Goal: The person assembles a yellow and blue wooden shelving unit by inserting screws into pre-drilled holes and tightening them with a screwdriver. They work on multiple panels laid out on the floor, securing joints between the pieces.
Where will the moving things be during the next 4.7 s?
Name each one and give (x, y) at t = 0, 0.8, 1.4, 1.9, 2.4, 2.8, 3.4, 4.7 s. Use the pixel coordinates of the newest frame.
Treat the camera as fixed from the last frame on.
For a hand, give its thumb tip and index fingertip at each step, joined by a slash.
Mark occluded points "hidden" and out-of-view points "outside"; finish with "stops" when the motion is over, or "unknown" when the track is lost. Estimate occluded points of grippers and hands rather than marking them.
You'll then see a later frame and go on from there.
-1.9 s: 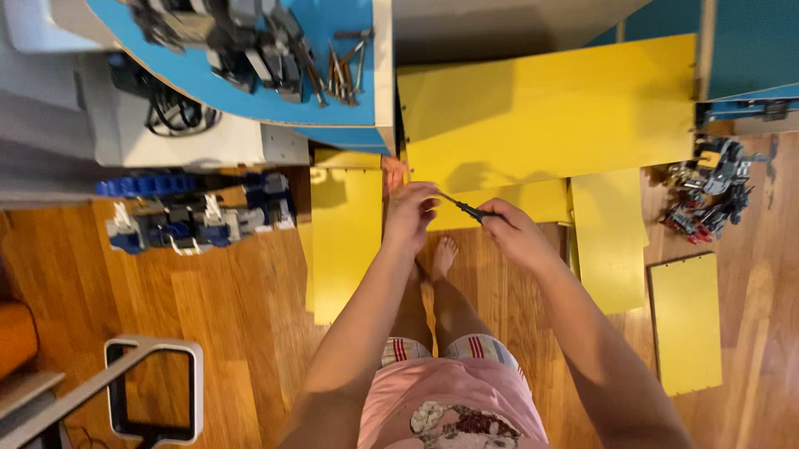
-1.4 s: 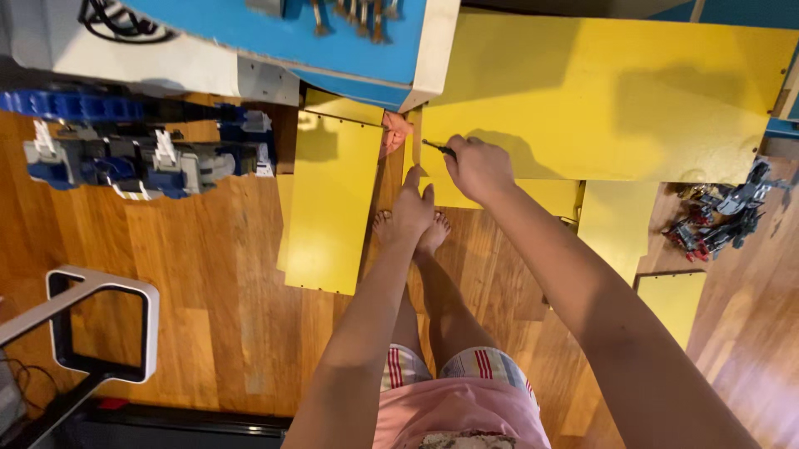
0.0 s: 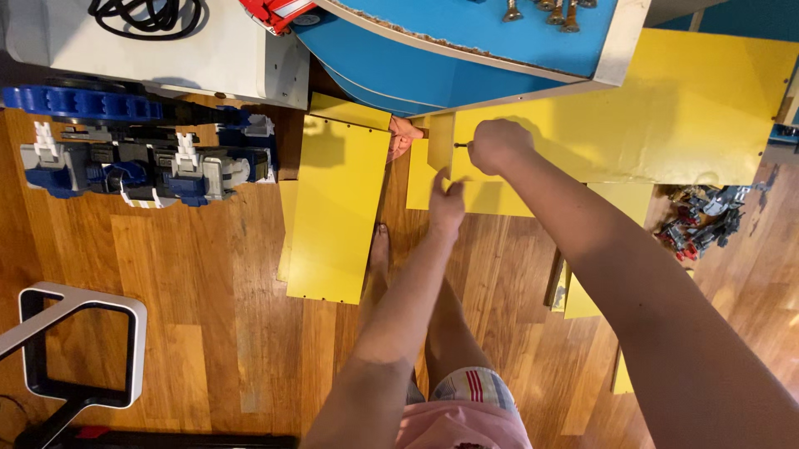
left hand: (465, 180)/(446, 167) (461, 165)/(456, 155) (453, 162)/(452, 155) (463, 168)/(460, 159) (456, 161)/(455, 155) (462, 170)/(456, 158) (458, 160)/(455, 154) (462, 167)/(458, 161)
right hand: (477, 149)/(487, 150) (468, 176)/(473, 173) (488, 155)/(489, 157) (457, 183)/(462, 176) (490, 158)/(493, 164) (466, 172)/(472, 166) (478, 153)/(479, 162) (479, 164)/(484, 162)

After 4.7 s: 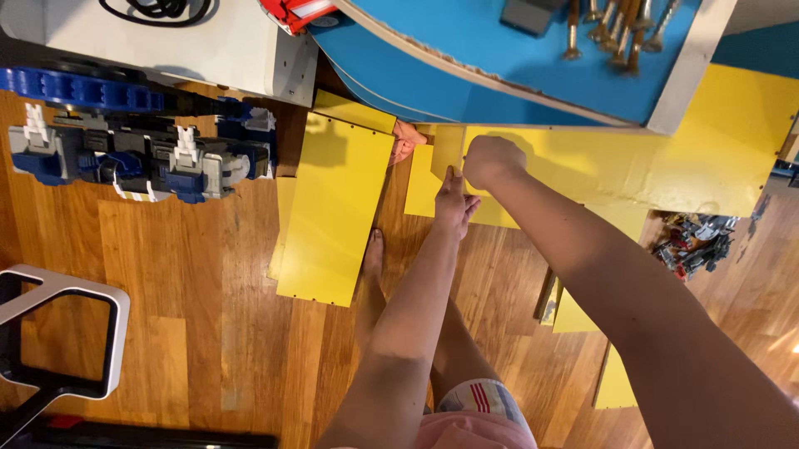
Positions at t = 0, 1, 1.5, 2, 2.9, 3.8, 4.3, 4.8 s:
black screwdriver: hidden hidden hidden hidden (461, 157) (459, 134) (462, 141) (452, 149)
left hand: (459, 173)/(455, 167) (462, 172)/(456, 166) (459, 172)/(452, 165) (461, 172)/(449, 163) (457, 160)/(461, 150) (447, 147)/(448, 139) (449, 151)/(449, 143) (455, 170)/(434, 143)
right hand: (477, 171)/(482, 169) (484, 176)/(484, 169) (475, 177)/(479, 173) (478, 186)/(479, 181) (505, 135)/(498, 131) (459, 143)/(477, 134) (458, 141)/(478, 141) (466, 145)/(475, 152)

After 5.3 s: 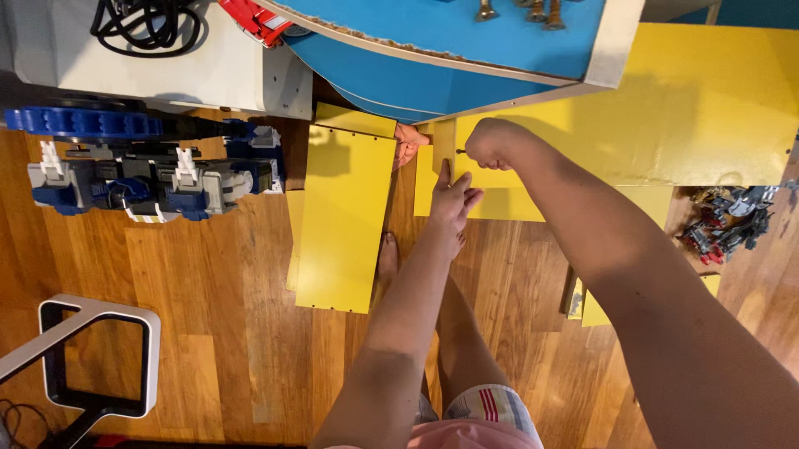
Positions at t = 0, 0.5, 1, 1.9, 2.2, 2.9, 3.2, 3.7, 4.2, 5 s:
black screwdriver: (463, 151) (484, 163) (513, 181) outside outside (759, 261) (758, 194) (764, 192) (775, 182) hidden
left hand: (469, 175)/(447, 160) (471, 176)/(447, 165) (462, 165)/(477, 159) outside outside (725, 206)/(724, 207) (622, 205)/(617, 208) (634, 197)/(638, 201) (697, 211)/(722, 178) (682, 203)/(734, 178)
right hand: (484, 156)/(484, 164) (479, 184)/(479, 176) (513, 196)/(504, 183) outside outside (766, 275)/(742, 267) (760, 200)/(749, 198) (764, 200)/(759, 196) (788, 195)/(776, 192) (785, 194)/(779, 193)

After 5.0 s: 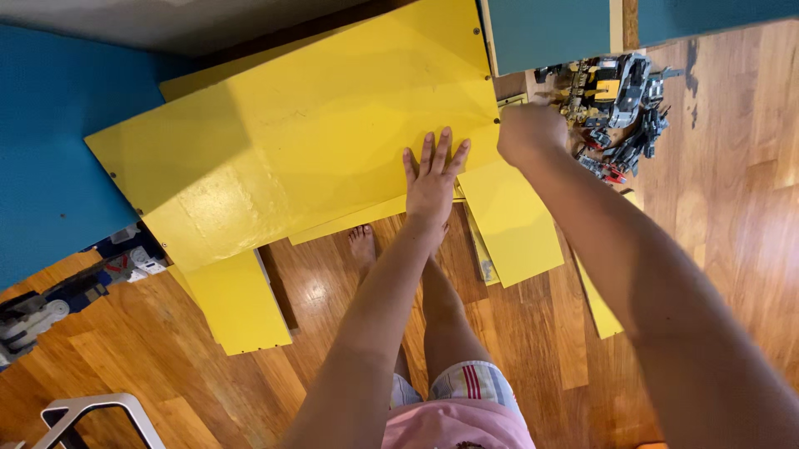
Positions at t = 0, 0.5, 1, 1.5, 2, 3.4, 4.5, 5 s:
black screwdriver: hidden hidden (518, 126) hidden hidden (493, 133) stops
left hand: (440, 178)/(468, 138) (437, 184)/(466, 141) (439, 191)/(468, 137) (439, 192)/(472, 143) (500, 141)/(496, 123) (491, 126)/(496, 118) (494, 118)/(498, 110) (494, 117)/(497, 108)
right hand: (517, 138)/(519, 135) (511, 148)/(513, 143) (522, 122)/(519, 132) (517, 151)/(518, 150) (474, 96)/(490, 83) (507, 127)/(499, 136) (516, 111)/(505, 129) (511, 105)/(511, 126)

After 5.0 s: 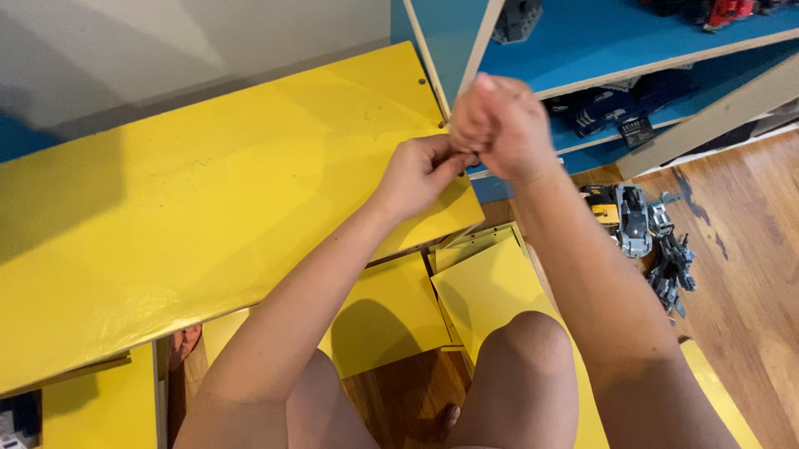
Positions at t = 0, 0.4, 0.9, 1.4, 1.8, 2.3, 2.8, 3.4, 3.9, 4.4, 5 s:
black screwdriver: (472, 155) (452, 135) (465, 155) (463, 154) (461, 152) (464, 159) (465, 153) (465, 146) (526, 105) (736, 134) hidden
left hand: (469, 160)/(471, 154) (461, 160)/(467, 156) (470, 166)/(469, 164) (462, 169)/(466, 163) (467, 164)/(470, 153) (467, 167)/(470, 162) (466, 168)/(466, 162) (472, 162)/(473, 150) (435, 153)/(457, 128) (640, 123)/(648, 87) unknown
right hand: (480, 76)/(489, 122) (470, 70)/(467, 118) (495, 71)/(502, 127) (475, 77)/(462, 126) (473, 83)/(470, 127) (476, 95)/(489, 136) (472, 81)/(472, 137) (469, 71)/(470, 121) (619, 69)/(575, 113) outside unknown

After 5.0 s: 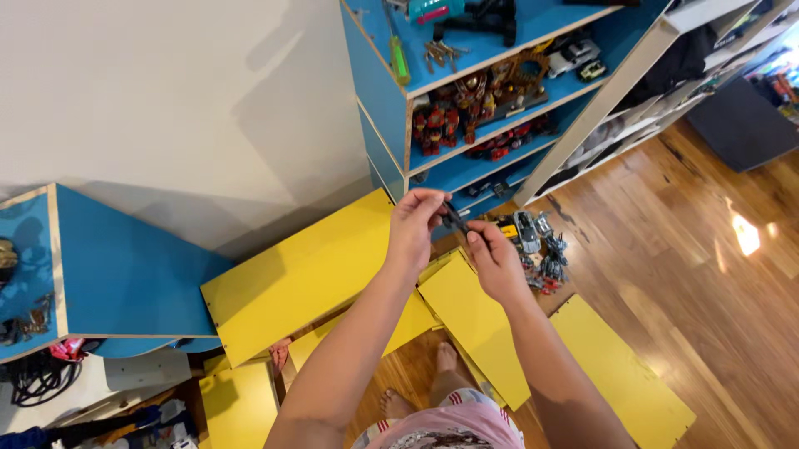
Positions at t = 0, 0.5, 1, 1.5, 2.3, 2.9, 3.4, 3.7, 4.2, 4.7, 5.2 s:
black screwdriver: (457, 218) (456, 71) (412, 70) (440, 91) hidden hidden hidden hidden hidden hidden hidden
green-handled screwdriver: (397, 50) (398, 41) (375, 122) (422, 255) (440, 249) (437, 243) (435, 241) (433, 244) (430, 240) stops
left hand: (437, 195)/(438, 198) (402, 60)/(380, 41) (381, 141)/(364, 124) (436, 271)/(405, 248) (429, 300)/(420, 280) stops
right hand: (472, 236)/(467, 230) (467, 105)/(459, 87) (408, 95)/(406, 65) (429, 261)/(429, 269) (452, 260)/(449, 254) (445, 249)/(448, 247) (448, 249)/(449, 251) (454, 254)/(450, 251) (446, 249)/(453, 252) (450, 248)/(449, 244) (452, 250)/(444, 242)

